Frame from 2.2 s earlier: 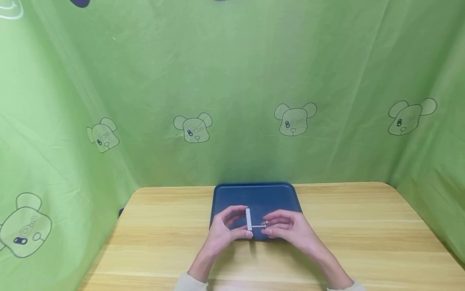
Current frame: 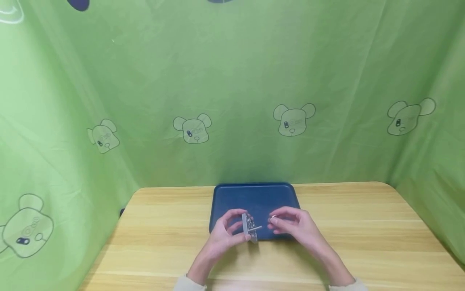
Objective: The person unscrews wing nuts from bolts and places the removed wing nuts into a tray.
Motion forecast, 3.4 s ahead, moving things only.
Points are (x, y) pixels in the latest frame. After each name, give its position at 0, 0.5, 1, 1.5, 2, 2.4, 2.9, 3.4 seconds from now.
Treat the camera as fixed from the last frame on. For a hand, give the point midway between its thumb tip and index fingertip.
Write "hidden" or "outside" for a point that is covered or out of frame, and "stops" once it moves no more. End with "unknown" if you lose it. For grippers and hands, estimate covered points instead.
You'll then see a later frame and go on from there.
square metal plate with bolt: (249, 227) (258, 239) (261, 252) (255, 256) (250, 257) stops
left hand: (259, 223) (269, 236) (270, 249) (264, 252) (257, 255) (257, 258) (256, 258) (243, 248)
right hand: (282, 217) (286, 218) (288, 217) (286, 213) (278, 214) (271, 214) (267, 212) (267, 212)

